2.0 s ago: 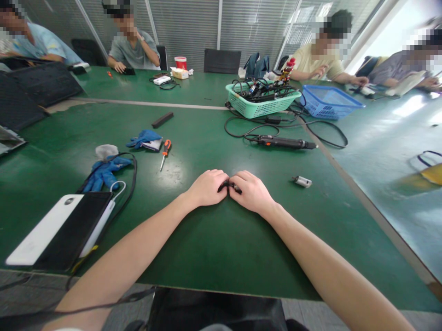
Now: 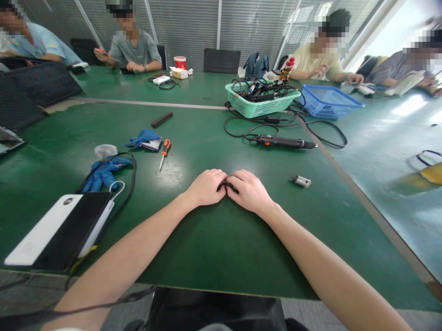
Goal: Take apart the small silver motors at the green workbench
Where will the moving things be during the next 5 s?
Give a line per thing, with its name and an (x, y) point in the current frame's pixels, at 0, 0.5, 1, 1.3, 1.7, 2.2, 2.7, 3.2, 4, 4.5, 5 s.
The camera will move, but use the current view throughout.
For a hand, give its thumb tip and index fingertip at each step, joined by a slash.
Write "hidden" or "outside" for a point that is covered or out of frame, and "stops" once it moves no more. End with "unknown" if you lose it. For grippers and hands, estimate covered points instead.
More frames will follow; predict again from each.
small silver cylindrical motor: (230, 185) (230, 185) (230, 185) (231, 185) (254, 177) (272, 172) (277, 175) hidden hidden (235, 177) (235, 177)
small silver motor with black end: (303, 181) (303, 181) (303, 181) (303, 181) (303, 181) (303, 181) (298, 177) (294, 174) (236, 175) (261, 181) (232, 201)
left hand: (223, 187)/(223, 187) (224, 187)/(223, 187) (223, 187)/(224, 187) (224, 187)/(224, 187) (222, 187)/(226, 185) (222, 187)/(226, 185) (222, 188)/(226, 185) (221, 187)/(225, 186) (222, 182)/(226, 173) stops
right hand: (228, 186)/(228, 187) (229, 186)/(228, 187) (229, 186)/(228, 187) (231, 187)/(229, 188) (253, 178)/(250, 177) (270, 175)/(267, 173) (278, 174)/(280, 171) (293, 179)/(295, 171) (237, 180)/(236, 174) (258, 187)/(261, 184) (231, 208)/(230, 201)

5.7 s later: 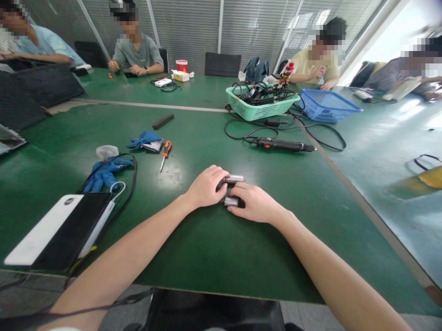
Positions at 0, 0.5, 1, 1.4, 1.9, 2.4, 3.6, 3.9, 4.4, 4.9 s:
left hand: (225, 185)/(229, 181) (231, 202)/(227, 198) stops
right hand: (232, 208)/(233, 202) (242, 205)/(239, 201) (235, 206)/(231, 200) (236, 203)/(234, 197) stops

